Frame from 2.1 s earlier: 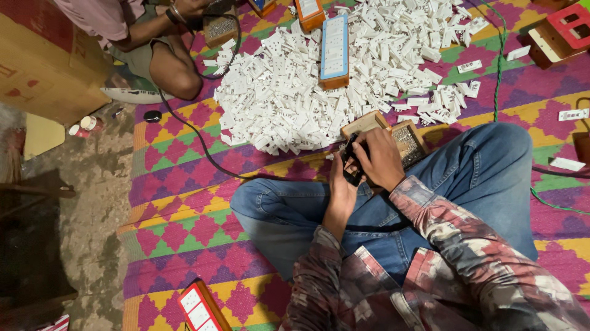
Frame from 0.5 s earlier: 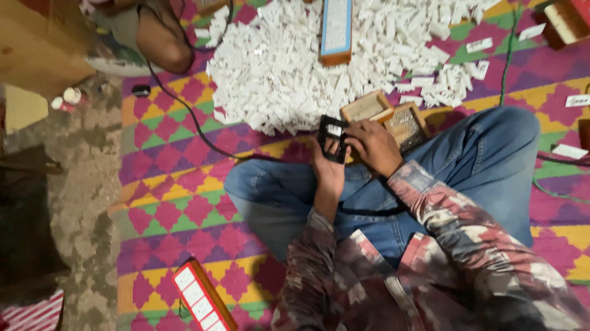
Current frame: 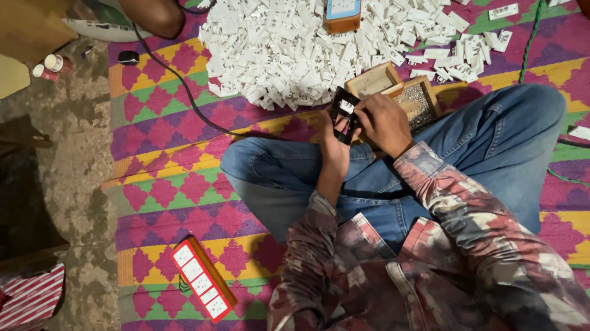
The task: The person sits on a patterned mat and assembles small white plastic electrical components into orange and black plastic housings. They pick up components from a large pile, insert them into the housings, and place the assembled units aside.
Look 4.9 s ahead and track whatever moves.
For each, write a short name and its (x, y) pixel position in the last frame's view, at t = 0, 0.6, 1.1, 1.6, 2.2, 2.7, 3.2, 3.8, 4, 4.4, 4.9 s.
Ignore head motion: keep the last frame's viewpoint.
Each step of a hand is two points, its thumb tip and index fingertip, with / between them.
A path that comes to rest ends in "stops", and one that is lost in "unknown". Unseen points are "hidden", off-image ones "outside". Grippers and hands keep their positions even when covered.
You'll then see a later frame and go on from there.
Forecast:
orange faceplate with black back: (345, 115) (362, 108) (365, 120) (355, 103) (305, 104) (273, 112) (277, 112) (285, 113) (287, 112) (294, 110) (302, 107)
empty wooden box: (373, 82) (373, 82) (373, 82) (373, 82) (373, 82) (368, 85) (397, 66) (404, 62) (406, 60) (391, 83) (384, 93)
left hand: (322, 115)/(336, 104) (362, 117)/(355, 105) (375, 140)/(365, 107) (340, 115)/(345, 106) (291, 117)/(300, 109) (274, 121)/(269, 116) (276, 121)/(273, 115) (279, 121)/(279, 114) (283, 120)/(282, 114) (288, 116)/(294, 119) (295, 111)/(299, 111)
right hand: (358, 114)/(360, 108) (363, 111)/(359, 115) (370, 102)/(363, 105) (377, 94)/(371, 97) (356, 113)/(359, 109) (351, 128)/(349, 104) (355, 127)/(359, 113) (380, 107)/(387, 89) (382, 101)/(389, 85) (373, 105)/(377, 98) (365, 120)/(364, 105)

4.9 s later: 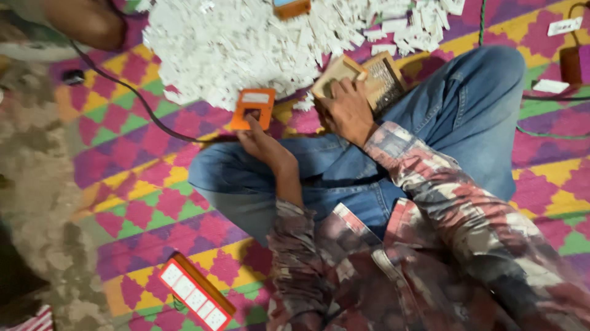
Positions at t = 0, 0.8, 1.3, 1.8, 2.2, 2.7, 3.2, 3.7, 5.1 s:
orange faceplate with black back: (253, 109) (274, 101) (285, 88) (290, 101) (305, 103) (314, 114) (309, 119) (282, 116) (297, 118)
empty wooden box: (337, 78) (317, 88) stops
white square socket module: hidden hidden hidden hidden (392, 31) (311, 120) (300, 124) (275, 123) (289, 123)
left hand: (245, 115)/(250, 113) (267, 109)/(263, 103) (276, 101)/(277, 96) (279, 111)/(279, 106) (289, 117)/(293, 110) (297, 124)/(306, 111) (294, 130)/(294, 116) (272, 128)/(265, 118) (289, 126)/(279, 115)
right hand: (322, 112)/(318, 97) outside outside unknown

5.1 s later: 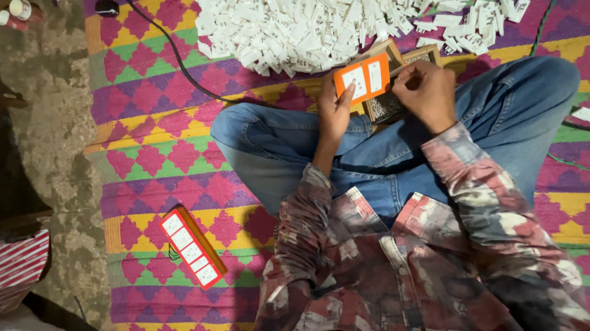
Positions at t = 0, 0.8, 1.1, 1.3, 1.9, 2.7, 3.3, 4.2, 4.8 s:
orange faceplate with black back: (362, 79) (372, 88) (372, 88) (375, 87) (378, 90) (378, 89) (391, 87) (358, 82) (325, 73)
white square socket module: (354, 83) (370, 89) (370, 89) (371, 90) (374, 93) (369, 89) (381, 88) (351, 86) (331, 85)
left hand: (353, 86)/(345, 73) (368, 90)/(362, 74) (369, 91)/(366, 73) (368, 92)/(366, 74) (370, 92)/(369, 74) (374, 92)/(357, 62) (376, 108)/(381, 75) (367, 92)/(353, 80) (298, 87)/(341, 68)
right hand: (396, 79)/(401, 77) (379, 89)/(382, 80) (379, 89)/(383, 81) (381, 87)/(393, 70) (381, 91)/(384, 76) (399, 66)/(395, 81) (414, 58)/(403, 77) (434, 43)/(431, 60) (428, 76)/(433, 64)

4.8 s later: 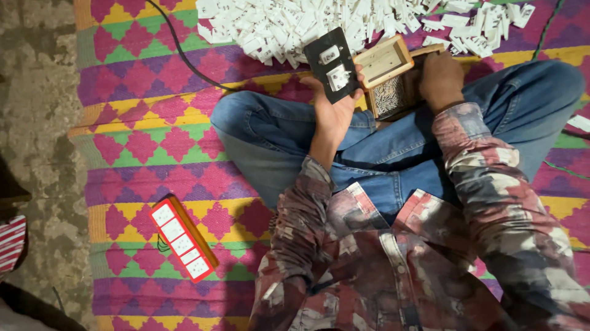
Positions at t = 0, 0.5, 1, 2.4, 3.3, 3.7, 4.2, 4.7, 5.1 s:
orange faceplate with black back: (332, 65) (341, 67) (343, 67) (347, 68) (362, 73) (372, 76) (377, 76) (365, 74) (370, 72)
white square socket module: (337, 77) (344, 81) (347, 82) (349, 81) (360, 86) (367, 89) (370, 90) (365, 86) (367, 86)
left hand: (303, 77)/(348, 60) (307, 75)/(354, 61) (311, 75)/(358, 61) (314, 73)/(360, 61) (340, 77)/(365, 74) (350, 83)/(366, 75) (353, 81)/(368, 81) (341, 76)/(368, 74) (355, 81)/(364, 79)
right hand: (428, 76)/(433, 65) (416, 76)/(423, 73) (408, 75)/(417, 76) (407, 78)/(425, 72) (386, 90)/(383, 85) (385, 89)/(386, 84) (385, 87)/(388, 84) (379, 88)/(383, 80) (380, 86)/(381, 83)

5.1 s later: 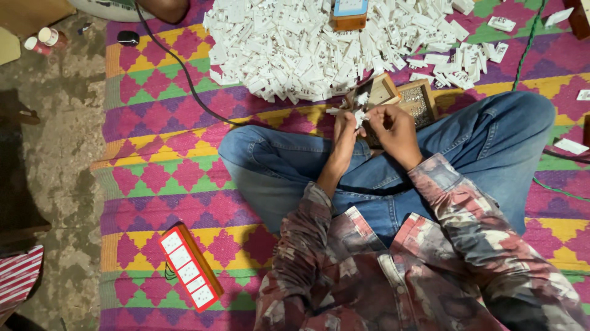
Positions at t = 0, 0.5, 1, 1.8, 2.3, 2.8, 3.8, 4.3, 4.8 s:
orange faceplate with black back: (361, 105) (372, 104) (354, 105) (338, 103) (336, 105) (337, 104) (344, 104) (348, 105) (372, 114)
white square socket module: (360, 118) (373, 115) (355, 115) (344, 113) (341, 115) (342, 113) (348, 114) (351, 116) (361, 121)
left hand: (349, 113)/(358, 111) (369, 121)/(364, 112) (337, 110)/(361, 106) (312, 110)/(346, 99) (310, 111)/(347, 97) (312, 111)/(347, 100) (319, 111)/(355, 102) (320, 110)/(361, 100) (384, 130)/(354, 110)
right hand: (370, 117)/(372, 114) (375, 112)/(372, 117) (370, 114)/(370, 119) (363, 128)/(362, 108) (366, 123)/(361, 116) (372, 120)/(363, 114) (379, 113)/(364, 115) (390, 103)/(382, 103) (405, 109)/(408, 105)

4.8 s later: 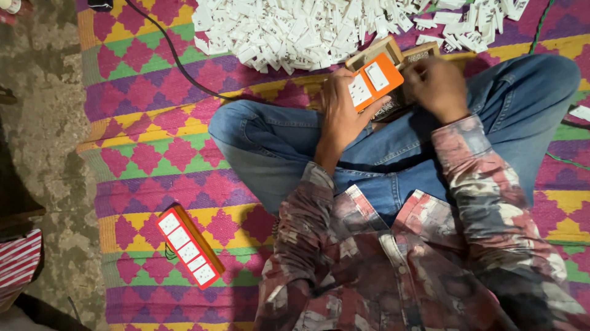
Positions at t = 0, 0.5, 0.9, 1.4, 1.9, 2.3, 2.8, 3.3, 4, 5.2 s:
orange faceplate with black back: (372, 82) (372, 84) (371, 82) (368, 82) (366, 83) (368, 81) (365, 79) (358, 77) (357, 84) (367, 84)
left hand: (385, 100)/(352, 78) (384, 103)/(353, 71) (382, 101)/(353, 70) (380, 99)/(351, 70) (379, 100)/(349, 71) (382, 99)/(350, 70) (381, 95)/(348, 67) (375, 92)/(343, 69) (376, 94)/(341, 70) (371, 107)/(352, 81)
right hand: (409, 75)/(412, 70) (387, 101)/(388, 95) (390, 97)/(396, 88) (386, 97)/(401, 95) (381, 103)/(393, 90) (382, 100)/(387, 85) (383, 96)/(387, 82) (393, 80)/(389, 73) (383, 82)/(380, 73) (371, 110)/(369, 106)

